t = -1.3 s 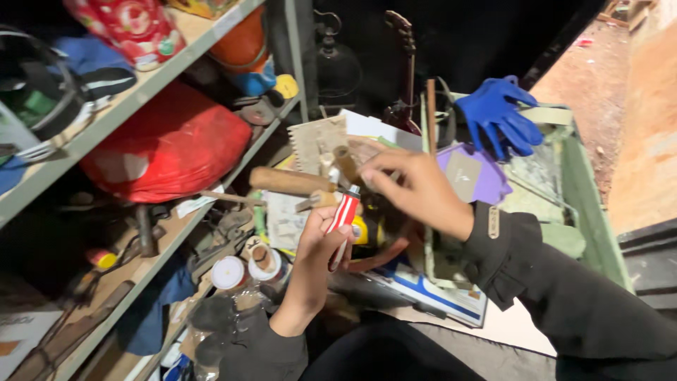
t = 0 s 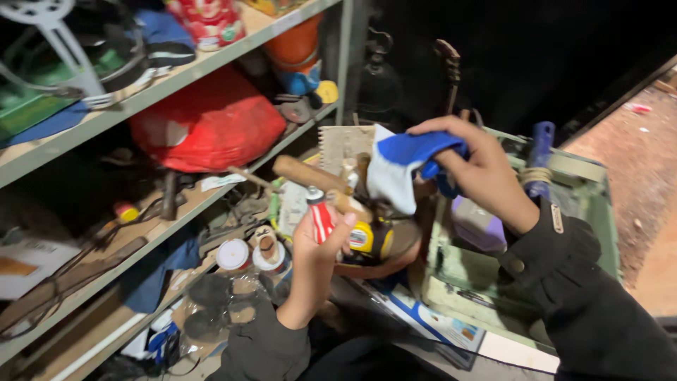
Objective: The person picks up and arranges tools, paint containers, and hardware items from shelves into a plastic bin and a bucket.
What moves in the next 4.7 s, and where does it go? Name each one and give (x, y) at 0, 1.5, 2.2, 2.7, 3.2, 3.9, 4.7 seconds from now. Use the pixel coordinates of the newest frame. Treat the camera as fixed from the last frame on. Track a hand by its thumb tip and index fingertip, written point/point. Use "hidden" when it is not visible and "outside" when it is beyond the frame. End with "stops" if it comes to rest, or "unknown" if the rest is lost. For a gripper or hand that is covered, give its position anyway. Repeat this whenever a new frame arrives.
red and white striped screwdriver: (320, 217) (49, 262) (77, 247) (201, 219) (365, 226) (400, 221) (312, 221)
blue work gloves: (413, 164) outside outside outside stops
black safety glasses: (462, 134) (462, 134) (462, 134) (462, 134) (462, 134) (474, 126) (336, 154)
left hand: (353, 218)/(343, 223) (74, 252)/(71, 243) (94, 238)/(95, 227) (205, 228)/(215, 208) (371, 241)/(374, 237) (410, 241)/(404, 231) (339, 229)/(340, 223)
right hand: (431, 152)/(414, 136) (35, 140)/outside (53, 161)/(1, 126) (191, 203)/(157, 174) (397, 221)/(387, 203) (473, 165)/(479, 157) (373, 221)/(375, 206)

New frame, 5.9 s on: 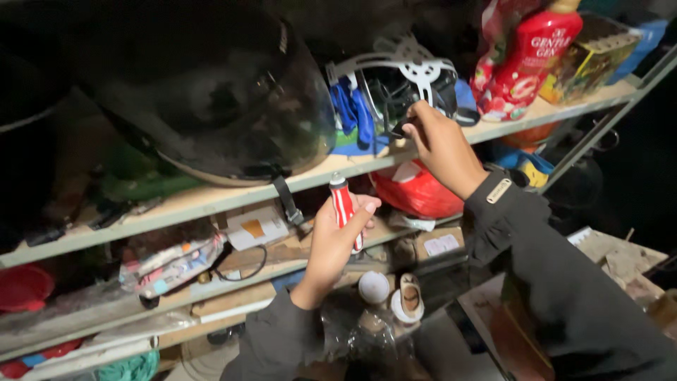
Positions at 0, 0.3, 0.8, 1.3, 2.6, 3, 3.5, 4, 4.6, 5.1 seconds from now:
red and white striped screwdriver: (344, 208) (350, 180) (394, 201) (525, 260) (632, 321) (639, 322) outside (673, 326) (670, 334) outside
left hand: (370, 206)/(372, 206) (373, 179)/(372, 180) (409, 194)/(415, 199) (543, 263)/(546, 269) (659, 336)/(642, 330) (664, 342)/(651, 332) outside outside/(674, 326) outside/(664, 334) outside/(657, 348)
right hand: (406, 129)/(412, 118) (395, 127)/(391, 111) (428, 176)/(417, 148) (545, 272)/(549, 256) (662, 297)/(670, 286) outside outside outside outside outside

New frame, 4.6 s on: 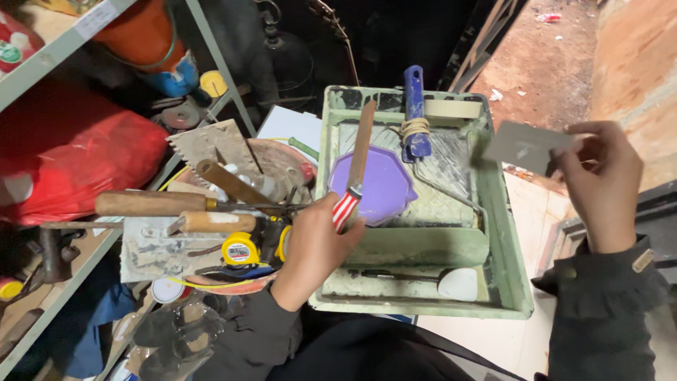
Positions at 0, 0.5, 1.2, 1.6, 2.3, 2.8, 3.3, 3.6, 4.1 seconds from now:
red and white striped screwdriver: (345, 210) (361, 217) (249, 241) (170, 301) outside outside outside (124, 272) (291, 232)
masking tape roll: (453, 109) (444, 112) (293, 192) (115, 284) outside outside outside outside hidden
left hand: (361, 221)/(343, 213) (372, 228)/(348, 225) (269, 230)/(257, 239) (194, 282)/(188, 275) outside outside (16, 302)/(26, 278) (145, 269)/(152, 246) (307, 237)/(299, 233)
right hand: (548, 154)/(558, 132) (450, 126)/(452, 99) (349, 193)/(348, 185) (233, 248)/(230, 232) outside outside outside (140, 226)/(106, 214) (421, 167)/(415, 160)

